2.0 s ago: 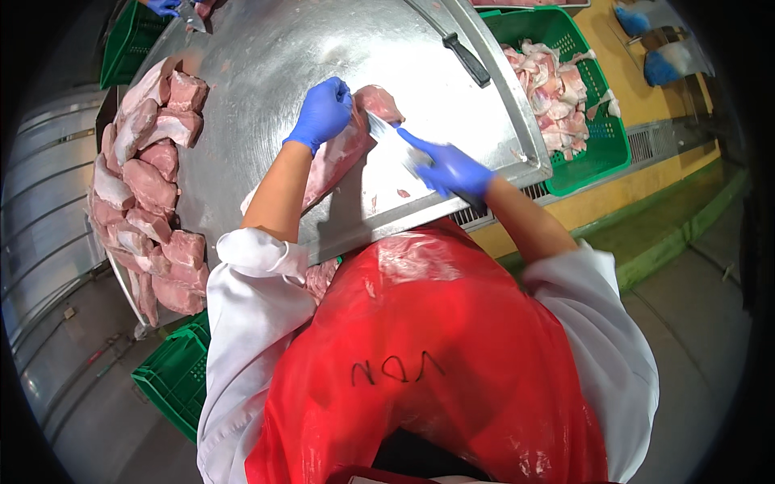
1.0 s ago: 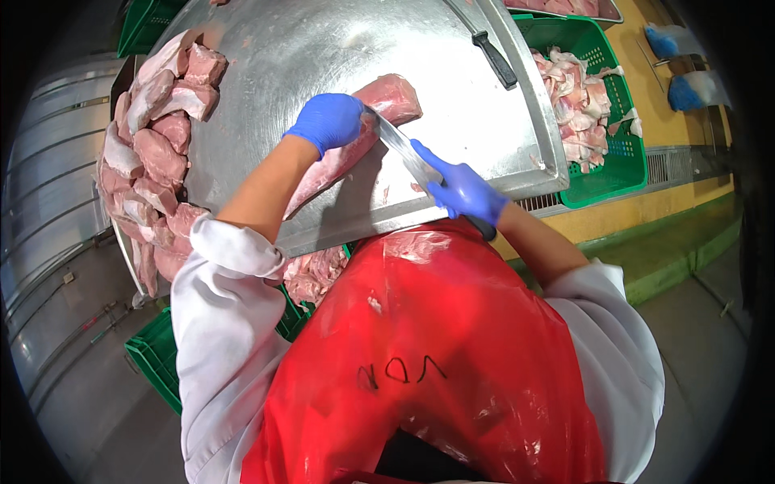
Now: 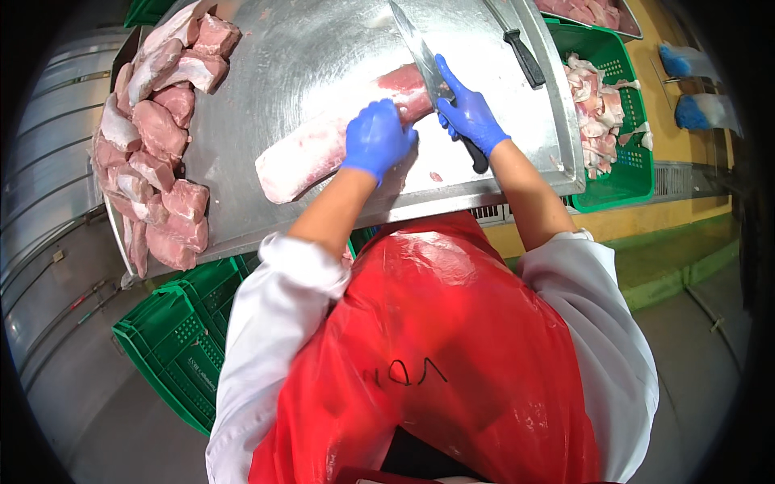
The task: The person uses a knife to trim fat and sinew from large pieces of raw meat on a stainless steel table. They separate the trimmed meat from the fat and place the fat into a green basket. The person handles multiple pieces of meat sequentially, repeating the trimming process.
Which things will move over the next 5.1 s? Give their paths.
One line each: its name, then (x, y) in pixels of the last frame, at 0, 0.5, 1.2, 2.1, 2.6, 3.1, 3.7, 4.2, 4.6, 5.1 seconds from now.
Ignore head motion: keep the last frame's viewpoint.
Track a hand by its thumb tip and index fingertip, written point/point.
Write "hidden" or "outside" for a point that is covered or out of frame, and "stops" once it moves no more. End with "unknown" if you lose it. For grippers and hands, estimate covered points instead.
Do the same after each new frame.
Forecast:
black-handled butcher knife: (436, 85) (394, 129) (367, 147) (312, 171) (304, 210) (281, 200) (386, 71) (402, 131) (420, 189) (363, 79)
long pork loin: (343, 136) (352, 133) (339, 126) (290, 173) (266, 193) (296, 158) (319, 133) (330, 134) (326, 135) (337, 127)
wide strip of fat: hidden hidden (330, 104) (259, 170) (216, 211) hidden hidden hidden hidden hidden
left hand: (405, 129)/(381, 118) (365, 103)/(366, 104) (324, 71)/(328, 75) (246, 79)/(247, 93) (128, 110)/(133, 116) unknown
right hand: (439, 102)/(439, 60) (403, 148)/(395, 102) (369, 157)/(359, 114) (319, 182)/(310, 140) (304, 210)/(289, 174) (256, 214)/(241, 188) (404, 85)/(389, 46) (404, 132)/(398, 86) (434, 190)/(425, 138) (365, 90)/(368, 50)

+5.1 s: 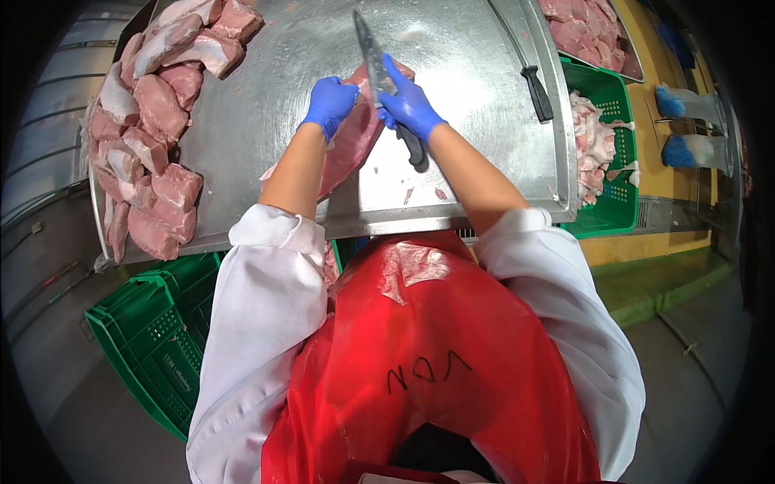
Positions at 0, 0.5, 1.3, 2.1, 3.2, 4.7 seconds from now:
black-handled butcher knife: (383, 90) (378, 134) (374, 181) (308, 172) (393, 79) (404, 145)
long pork loin: (351, 133) (337, 135) (318, 156) (237, 215) (334, 122) (327, 138)
thin strip of fat and sinew: hidden (332, 99) (306, 97) (266, 139) (535, 73) hidden
left hand: (353, 87)/(349, 94) (332, 76)/(328, 84) (275, 67)/(284, 68) (186, 120)/(186, 126) (327, 67)/(319, 70) (332, 81)/(328, 77)
right hand: (384, 101)/(391, 63) (371, 130)/(361, 91) (381, 187)/(355, 149) (323, 187)/(302, 153) (400, 88)/(396, 51) (408, 149)/(378, 113)

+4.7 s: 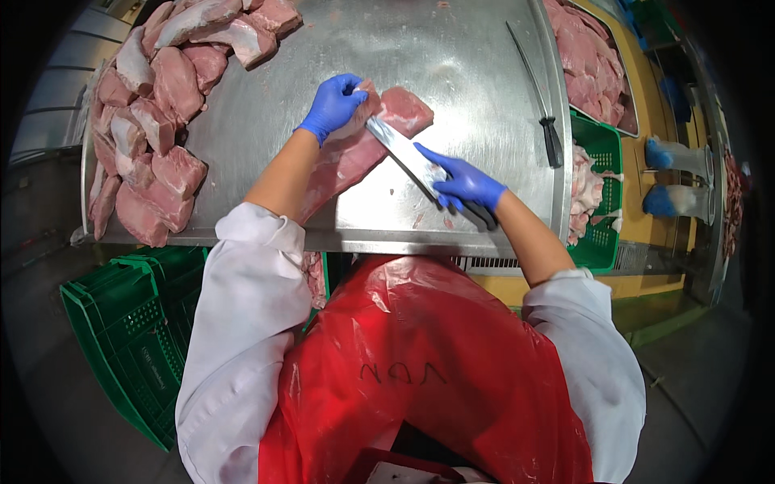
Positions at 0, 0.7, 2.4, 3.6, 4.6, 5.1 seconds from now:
black-handled butcher knife: (424, 172) (382, 217) (418, 182) (281, 229) (346, 163) (429, 206)
long pork loin: (354, 151) (325, 172) (322, 165) (321, 163) (320, 112) (322, 122)
pink strip of sinew: (367, 102) (310, 113) hidden hidden hidden hidden
left hand: (365, 97)/(362, 92) (306, 85)/(307, 75) (334, 156)/(328, 151) (190, 238)/(193, 240) (290, 174)/(286, 172) (306, 165)/(299, 170)
right hand: (427, 176)/(405, 137) (385, 216)/(362, 175) (413, 205)/(430, 161) (293, 237)/(279, 202) (349, 173)/(342, 136) (431, 209)/(418, 166)

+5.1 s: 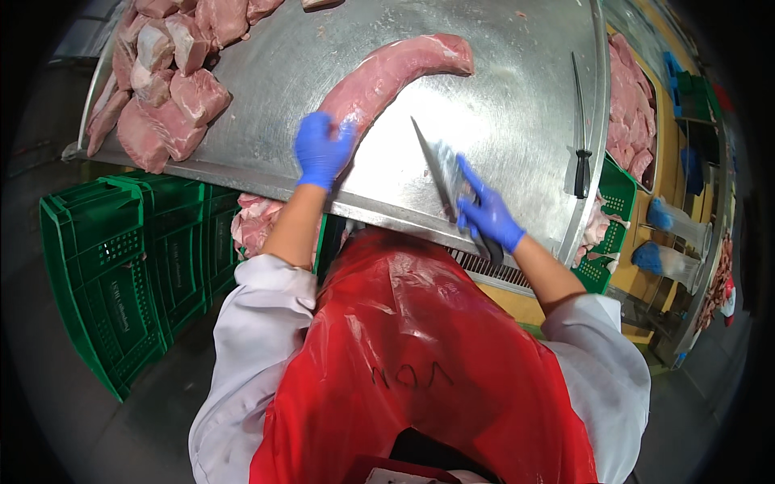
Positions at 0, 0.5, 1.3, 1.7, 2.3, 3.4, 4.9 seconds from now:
black-handled butcher knife: (458, 197) (366, 152) (382, 86) (406, 173) (539, 243) (494, 201) (487, 250)
long pork loin: (378, 82) (377, 82) (357, 90) (303, 91) hidden hidden hidden
cut half of pork loin: hidden hidden hidden (407, 76) (421, 69) hidden hidden
long pork loin with fat cap: (200, 96) (200, 96) (200, 96) (200, 96) (200, 96) (205, 102) (210, 78)
left hand: (338, 123)/(329, 126) (329, 116)/(320, 122) (351, 119)/(328, 93) (318, 80)/(316, 72) (425, 81)/(418, 57) (201, 93)/(193, 108) (215, 94)/(214, 62)
right hand: (459, 201)/(458, 155) (376, 162)/(364, 127) (391, 101)/(380, 67) (415, 192)/(408, 154) (527, 269)/(554, 245) (489, 230)/(508, 193) (482, 279)/(503, 247)

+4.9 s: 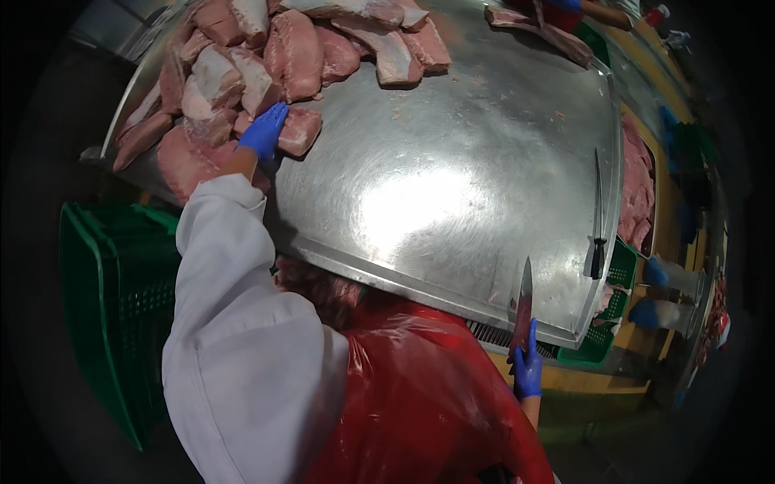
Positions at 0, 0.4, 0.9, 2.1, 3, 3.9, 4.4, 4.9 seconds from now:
black-handled butcher knife: (522, 327) (519, 333) (520, 338) (566, 328) (538, 186) (531, 318) (565, 315) (527, 191)
long pork loin with fat cap: (288, 129) (284, 143) (293, 128) (469, 206) (456, 189) (448, 178) (449, 189) (453, 182)
left hand: (281, 145)/(287, 111) (299, 164)/(306, 126) (288, 140)/(294, 105) (475, 201)/(465, 180) (511, 170)/(528, 151) (507, 178)/(504, 141) (534, 168)/(526, 137) (555, 120)/(548, 121)
right hand: (516, 351)/(535, 324) (513, 356)/(533, 330) (512, 362)/(532, 337) (559, 338)/(579, 318) (538, 181)/(552, 162) (522, 336)/(543, 313) (555, 325)/(577, 307) (527, 196)/(539, 170)

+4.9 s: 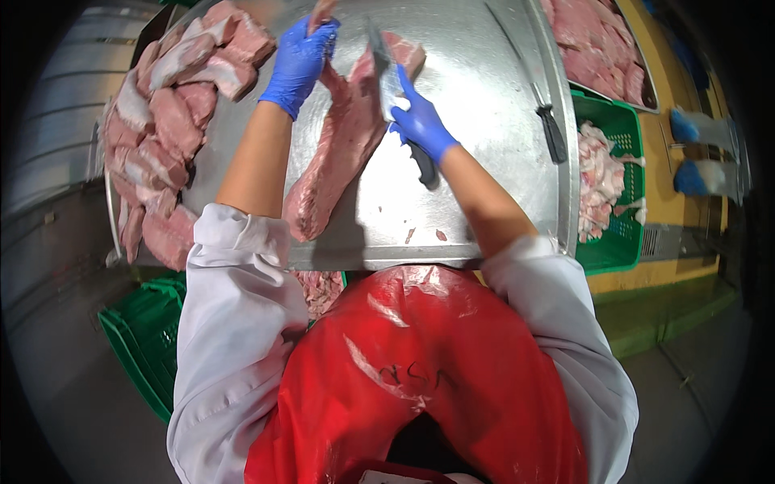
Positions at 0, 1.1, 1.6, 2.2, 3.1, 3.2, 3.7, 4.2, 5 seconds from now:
black-handled butcher knife: (395, 106) (330, 188) (319, 214) (366, 257) (546, 218) (557, 216) (503, 166) (503, 163) (464, 220)
long pork loin with fat cap: (348, 136) (346, 138) (329, 152) (322, 165) (377, 159) (394, 163) (397, 185) (401, 185) (411, 182)
long ragged strip of meat: (327, 60) (204, 185) (150, 252) (207, 360) hidden hidden hidden hidden hidden
left hand: (334, 28)/(337, 32) (102, 117)/(111, 113) (51, 233)/(59, 246) (105, 413)/(101, 404) (398, 217)/(400, 193) (394, 225)/(398, 202) (417, 187)/(403, 159) (463, 151)/(455, 150) (458, 138)/(452, 139)
right hand: (392, 113)/(401, 75) (352, 191)/(320, 172) (321, 216)/(292, 199) (387, 250)/(345, 247) (538, 235)/(563, 198) (545, 236)/(573, 202) (498, 178)/(524, 143) (497, 173)/(526, 139) (463, 231)/(471, 186)

